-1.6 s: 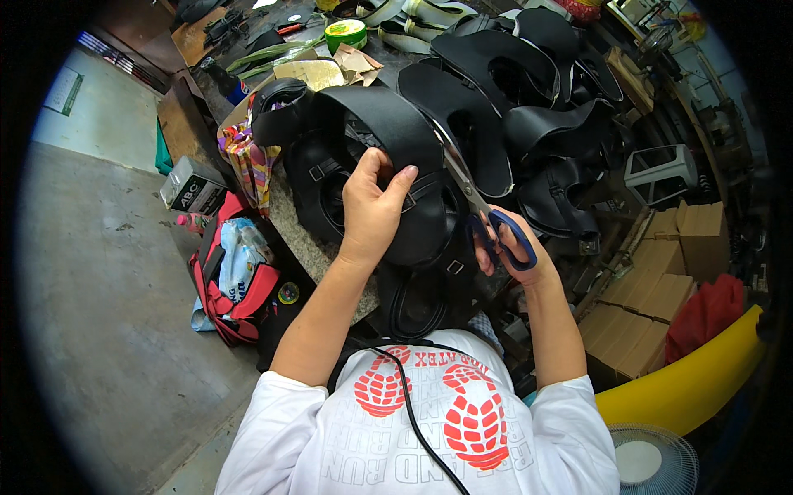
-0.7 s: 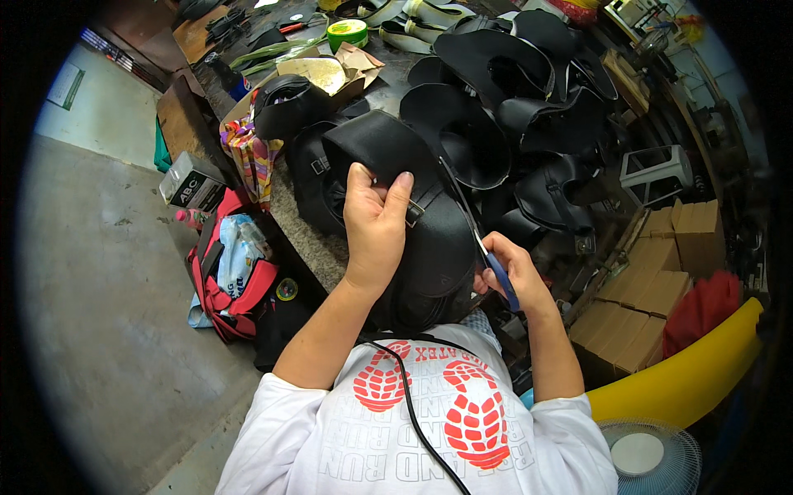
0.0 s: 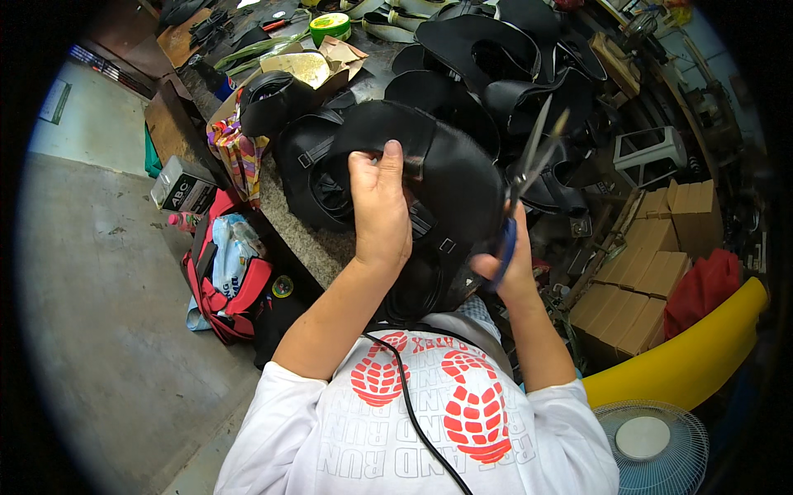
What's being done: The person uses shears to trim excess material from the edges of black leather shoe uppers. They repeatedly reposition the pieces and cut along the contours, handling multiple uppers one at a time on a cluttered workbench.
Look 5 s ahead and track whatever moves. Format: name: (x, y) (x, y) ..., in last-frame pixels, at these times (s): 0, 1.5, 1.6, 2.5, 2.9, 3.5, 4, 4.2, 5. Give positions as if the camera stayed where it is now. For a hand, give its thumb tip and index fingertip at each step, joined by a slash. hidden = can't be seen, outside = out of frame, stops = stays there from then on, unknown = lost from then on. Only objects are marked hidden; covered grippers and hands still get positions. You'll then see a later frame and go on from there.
blue-handled shears: (512, 204) (460, 217) (493, 204) (584, 101) (512, 132) (475, 133) (470, 122) (464, 123) (516, 145)
black leather shoe upper with buckle: (421, 173) (332, 212) (324, 219) (369, 181) (409, 171) stops
black leather shoe upper with buckle: (444, 101) (444, 101) (444, 101) (484, 82) (427, 79) (388, 56) (367, 93) (367, 96) (448, 159)
left hand: (390, 144)/(393, 143) (341, 222)/(339, 198) (338, 243)/(331, 205) (441, 211)/(418, 206) (401, 95)/(410, 93) (331, 70)/(350, 75) (320, 115)/(346, 115) (327, 119)/(352, 117) (434, 208)/(425, 190)
right hand: (476, 244)/(492, 200) (446, 249)/(451, 248) (469, 232)/(481, 229) (528, 129)/(546, 111) (472, 165)/(495, 145) (498, 138)/(477, 167) (477, 131)/(477, 150) (466, 136)/(472, 151) (462, 190)/(483, 160)

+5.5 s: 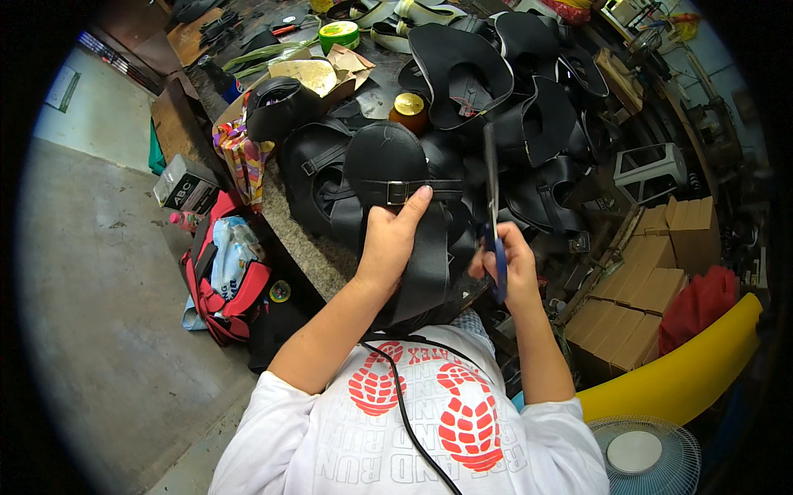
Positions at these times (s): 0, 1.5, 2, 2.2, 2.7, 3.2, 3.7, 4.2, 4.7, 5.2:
blue-handled shears: (493, 217) (551, 250) (488, 283) (497, 286) (550, 237) (593, 249) (429, 216) (515, 127) (520, 136) (544, 165)
black leather shoe upper with buckle: (351, 217) (351, 217) (351, 217) (351, 217) (351, 217) (351, 217) (351, 217) (436, 158) (447, 169) (473, 166)
black leather shoe upper with buckle: (399, 210) (448, 253) (413, 238) (425, 235) (466, 283) (477, 272) (331, 310) (404, 292) (411, 292) (404, 292)
nested stack of black shoe uppers: (408, 226) (408, 226) (408, 226) (408, 226) (408, 226) (408, 226) (408, 226) (456, 173) (465, 182) (490, 184)
left hand: (427, 191)/(433, 193) (479, 298)/(485, 261) (461, 241)/(453, 245) (481, 243)/(468, 243) (473, 350)/(468, 318) (503, 263)/(510, 243) (311, 288)/(318, 246) (393, 390)/(406, 377) (397, 374)/(403, 356) (388, 359)/(390, 345)
right hand: (473, 256)/(481, 238) (498, 283)/(524, 259) (489, 321)/(490, 301) (491, 320)/(494, 304) (552, 274)/(521, 260) (525, 309)/(542, 255) (426, 241)/(453, 218) (495, 156)/(503, 150) (504, 158)/(505, 159) (526, 177)/(523, 174)

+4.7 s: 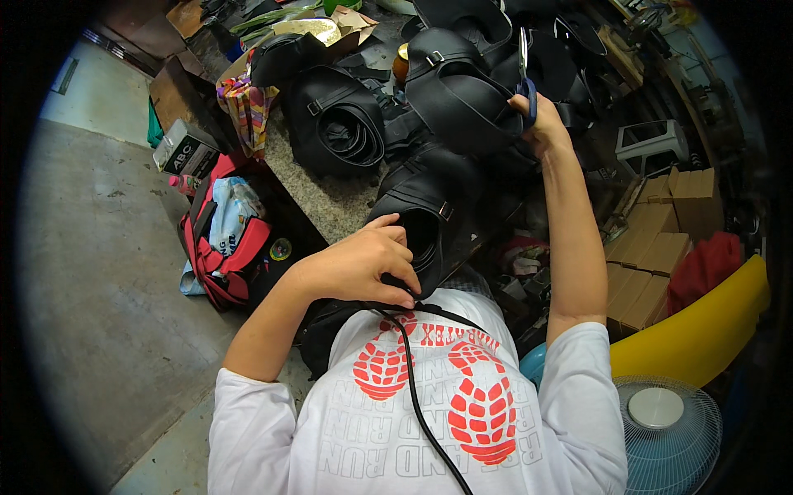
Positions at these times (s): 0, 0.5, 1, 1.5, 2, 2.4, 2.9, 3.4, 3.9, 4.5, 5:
blue-handled shears: (524, 77) (548, 110) (531, 116) (500, 136) (517, 147) (527, 142) (541, 154) (535, 164) (512, 185) (555, 165) (557, 120)
black leather shoe upper with buckle: (456, 93) (476, 96) (451, 110) (441, 105) (416, 69) (438, 70) (458, 122) (416, 105) (455, 159) (445, 122) (467, 91)
nested stack of black shoe uppers: (473, 109) (495, 118) (470, 136) (453, 135) (453, 122) (453, 122) hidden hidden hidden hidden hidden
left hand: (408, 310)/(414, 291) (399, 287)/(401, 272) (394, 203)/(387, 178) (421, 185)/(405, 151) (384, 117)/(383, 113) (437, 213)/(427, 195) (462, 247)/(457, 234) (394, 231)/(384, 205) (455, 269)/(458, 252) (457, 220)/(459, 211) (504, 138)/(493, 115)
right hand: (509, 97)/(510, 99) (531, 121)/(528, 119) (513, 145)/(519, 138) (479, 164)/(492, 161) (510, 168)/(508, 175) (527, 160)/(514, 169) (540, 166)/(526, 174) (531, 179)/(524, 188) (500, 204)/(514, 206) (537, 179)/(541, 177) (560, 133)/(542, 140)

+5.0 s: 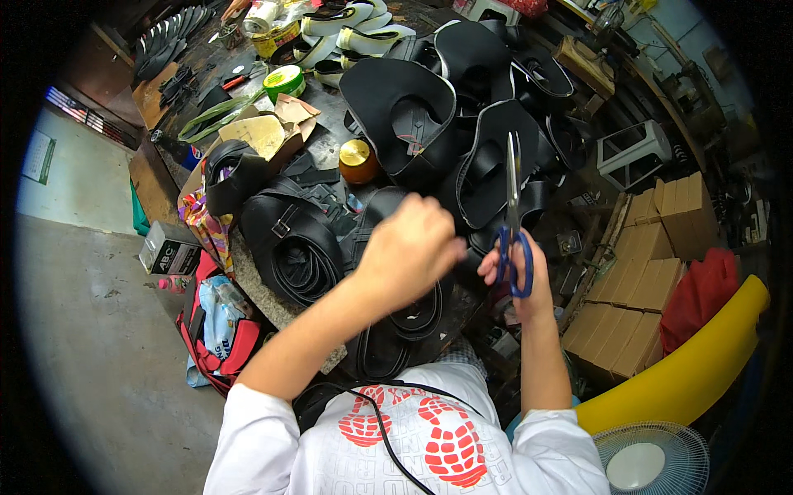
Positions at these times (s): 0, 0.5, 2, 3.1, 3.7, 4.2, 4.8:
blue-handled shears: (513, 217) (491, 166) (465, 197) (449, 297) (492, 285) (455, 293) (457, 313)
black leather shoe upper with buckle: (399, 114) (403, 118) (403, 216) (387, 276) (403, 278) (353, 289) (361, 308)
left hand: (452, 255)/(438, 232) (429, 114)/(426, 105) (335, 252)/(357, 242) (394, 259)/(395, 297) (417, 327)/(394, 322) (333, 332)/(334, 325) (345, 345)/(344, 337)
right hand: (515, 237)/(498, 242) (507, 171)/(478, 196) (436, 227)/(436, 214) (439, 339)/(453, 320) (501, 316)/(479, 303) (469, 333)/(468, 315) (463, 340)/(467, 327)

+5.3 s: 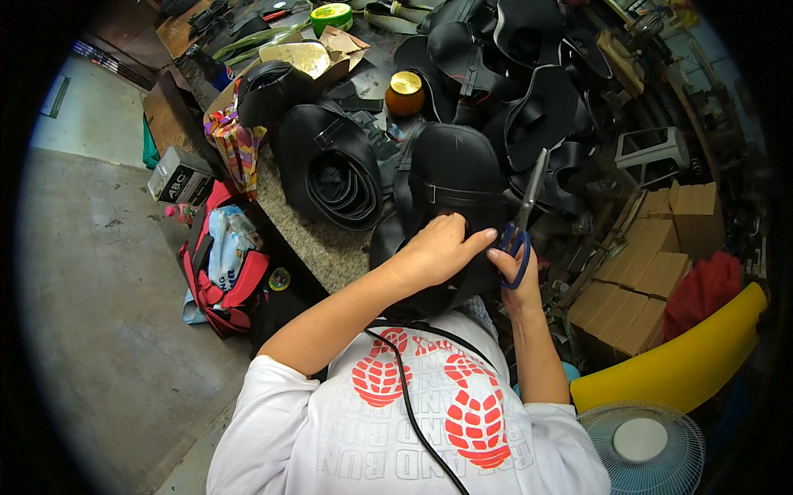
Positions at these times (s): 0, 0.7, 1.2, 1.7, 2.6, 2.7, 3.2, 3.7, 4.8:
blue-handled shears: (522, 220) (551, 195) (618, 235) (553, 185) (521, 173) (514, 176) (508, 167) (503, 175) (532, 163)
black leather shoe upper with buckle: (452, 210) (445, 186) (457, 170) stops
black leather shoe upper with buckle: (539, 118) (539, 118) (538, 109) (526, 94) (464, 122) (460, 126) (455, 125) (448, 132) (448, 197)
left hand: (489, 236)/(454, 237) (450, 273)/(471, 226) (505, 165)/(516, 149) (505, 103)/(501, 104) (494, 197)/(492, 178) (490, 195)/(489, 178) (479, 188)/(477, 172) (488, 141)/(471, 118) (377, 205)/(372, 171)
right hand: (489, 254)/(499, 231) (520, 210)/(543, 207) (590, 234)/(599, 235) (545, 202)/(533, 204) (539, 187)/(509, 210) (530, 187)/(508, 211) (524, 177)/(499, 197) (508, 194)/(499, 208) (484, 194)/(488, 161)

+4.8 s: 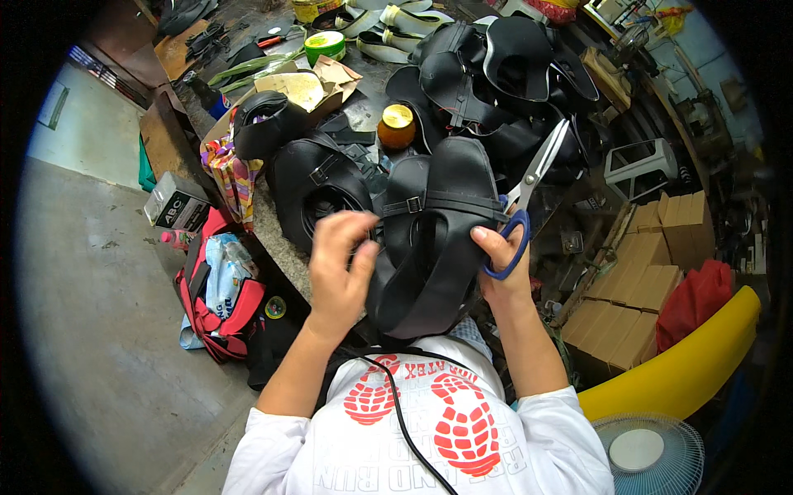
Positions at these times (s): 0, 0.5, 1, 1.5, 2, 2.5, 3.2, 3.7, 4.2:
blue-handled shears: (520, 198) (470, 251) (464, 269) (495, 258) (471, 271) (476, 283) (497, 271) (516, 240) (549, 234)
black leather shoe upper with buckle: (440, 235) (379, 223) (385, 228) (388, 247) (376, 264) (382, 270) (428, 241) (438, 243) (437, 244)
left hand: (372, 243)/(367, 211) (408, 208)/(412, 202) (418, 208)/(417, 200) (407, 304)/(408, 277) (382, 315)/(380, 293) (378, 326)/(378, 303) (452, 279)/(452, 267) (470, 275)/(458, 236) (475, 207)/(484, 156)
right hand: (475, 231)/(477, 196) (459, 281)/(466, 270) (454, 307)/(467, 292) (506, 285)/(488, 273) (480, 303)/(484, 289) (486, 316)/(481, 301) (494, 291)/(487, 278) (483, 259)/(502, 250) (518, 244)/(533, 240)

